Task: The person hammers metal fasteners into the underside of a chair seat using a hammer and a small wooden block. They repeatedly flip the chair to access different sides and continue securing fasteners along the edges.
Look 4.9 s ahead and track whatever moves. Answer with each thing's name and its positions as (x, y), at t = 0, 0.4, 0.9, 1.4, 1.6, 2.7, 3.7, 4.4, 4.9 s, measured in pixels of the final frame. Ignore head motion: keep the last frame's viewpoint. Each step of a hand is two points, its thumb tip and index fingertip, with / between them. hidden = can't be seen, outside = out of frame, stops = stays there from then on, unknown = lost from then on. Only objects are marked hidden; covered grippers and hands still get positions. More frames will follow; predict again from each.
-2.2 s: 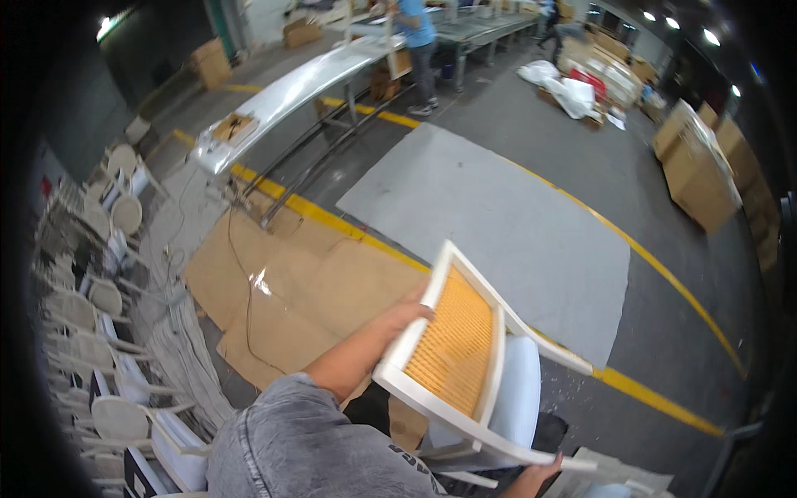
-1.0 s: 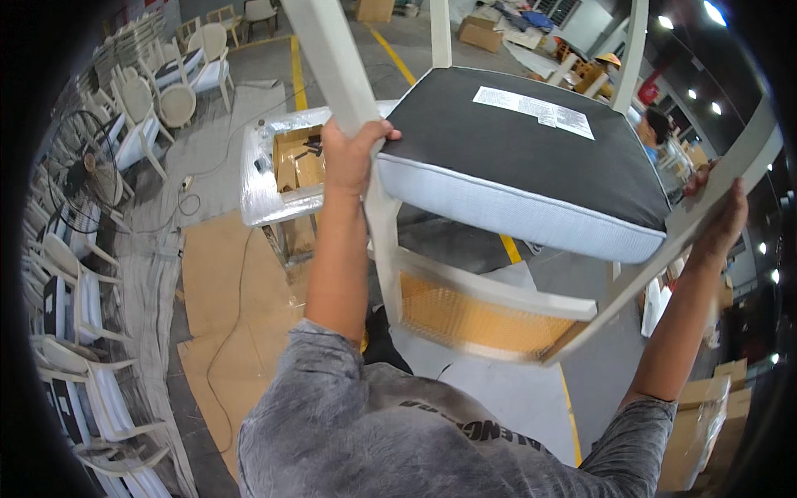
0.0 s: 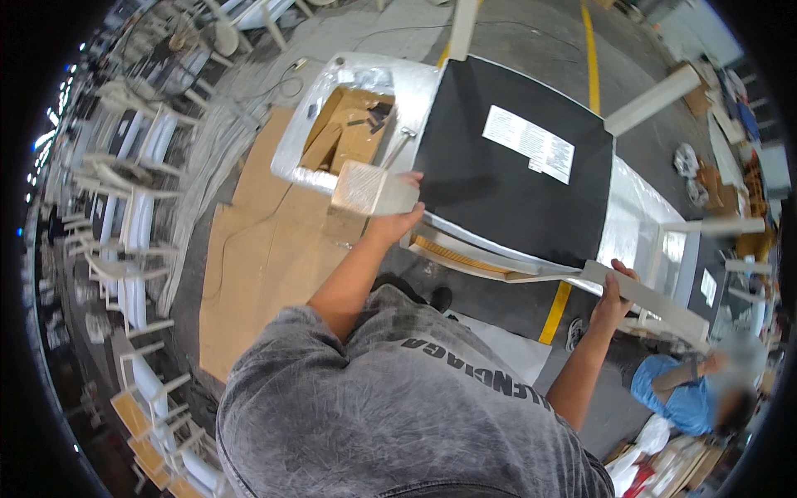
small hammer: (398, 148) (398, 148) (401, 152) (531, 153) (582, 186) (566, 212) stops
tan angled guide block: (321, 146) (321, 146) (321, 146) (321, 146) (321, 146) (446, 107) (574, 112) (569, 108) (587, 115)
left hand: (421, 207)/(416, 189) (390, 169)/(400, 155) (404, 149)/(400, 151) (456, 153)/(460, 154) (349, 144)/(334, 129) (421, 135)/(428, 103) (352, 137)/(353, 135) (393, 116)/(391, 109) (406, 118)/(404, 115)
right hand: (610, 273)/(625, 265) (590, 269)/(595, 279) (574, 259)/(580, 258) (509, 151)/(506, 161) (565, 182)/(575, 190) (471, 145)/(477, 95) (571, 115)/(593, 111) (572, 110)/(587, 109) (578, 95)/(589, 92)

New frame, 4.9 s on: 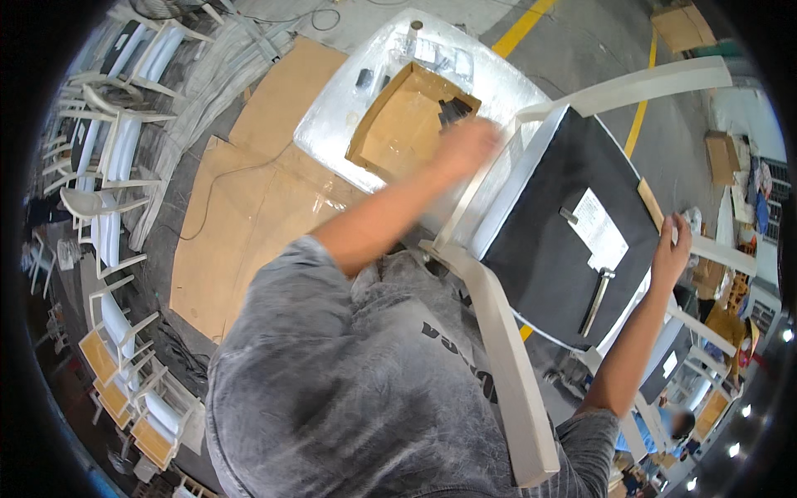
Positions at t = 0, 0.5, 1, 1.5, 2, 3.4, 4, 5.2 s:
small hammer: (598, 299) (598, 299) (598, 299) (598, 299) (598, 299) (610, 290) (595, 280) (597, 302)
left hand: (495, 147)/(492, 140) (412, 152)/(419, 148) (410, 144)/(418, 137) (427, 112)/(425, 105) (411, 146)/(414, 140) (593, 59)/(595, 54) (628, 230)/(628, 225) (546, 221)/(550, 208)
right hand: (669, 215)/(676, 211) (597, 328)/(599, 325) (581, 361)/(585, 360) (573, 389)/(576, 383) (548, 382)/(549, 378) (614, 287)/(616, 288) (584, 279)/(592, 285) (678, 197)/(676, 196)

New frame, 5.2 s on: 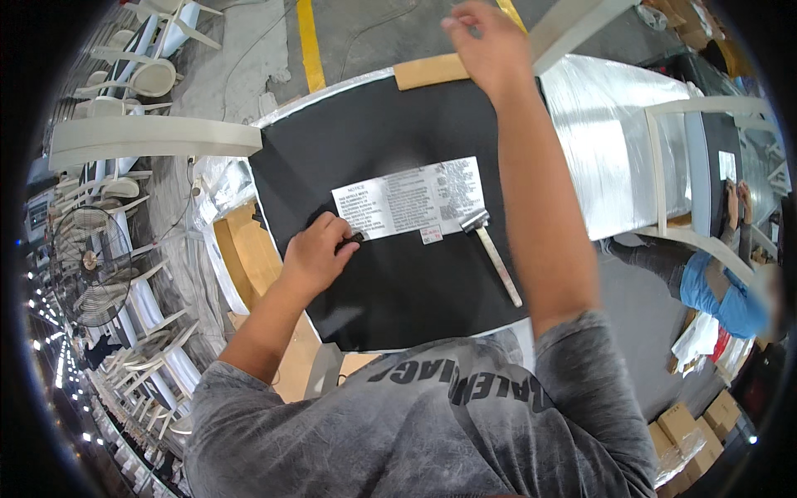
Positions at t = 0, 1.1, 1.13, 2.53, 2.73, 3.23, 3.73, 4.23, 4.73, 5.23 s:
tan angled guide block: (436, 71) (422, 79) (422, 79) (421, 76) (421, 76) (419, 76) (420, 77) (424, 75) (423, 67) (454, 246)
small dark metal plate: (352, 239) (384, 85) stops
left hand: (352, 248)/(342, 235) (384, 105)/(380, 92) (383, 105)/(378, 91) (381, 98)/(384, 85) (382, 95)/(381, 85) (381, 95)/(385, 81) (384, 95)/(387, 81) (384, 93)/(385, 84) (388, 90)/(385, 82) (390, 86)/(387, 79)
right hand: (447, 22)/(458, 18) (438, 75)/(447, 66) (438, 75)/(447, 66) (438, 73)/(447, 60) (437, 73)/(446, 61) (436, 73)/(447, 61) (436, 72)/(447, 61) (433, 80)/(444, 59) (443, 97)/(446, 51) (466, 281)/(459, 245)

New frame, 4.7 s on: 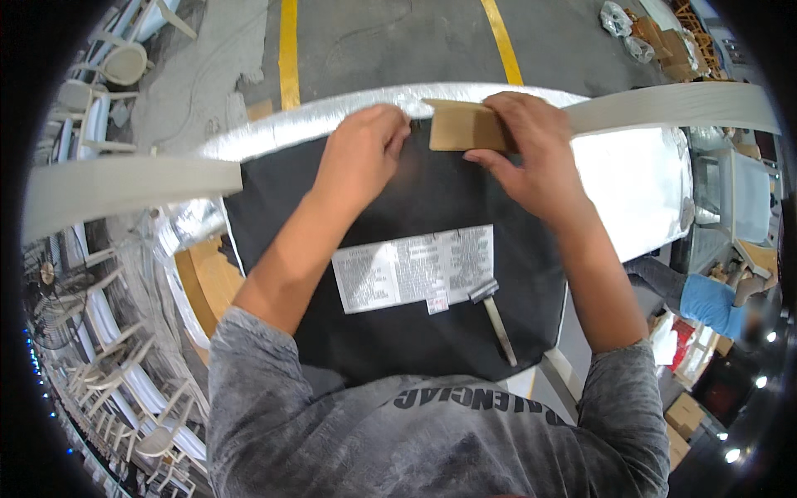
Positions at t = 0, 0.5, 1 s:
tan angled guide block: (476, 127) (468, 318) (468, 317)
right hand: (474, 156)/(490, 102) (469, 346)/(468, 315) (487, 323)/(485, 293)

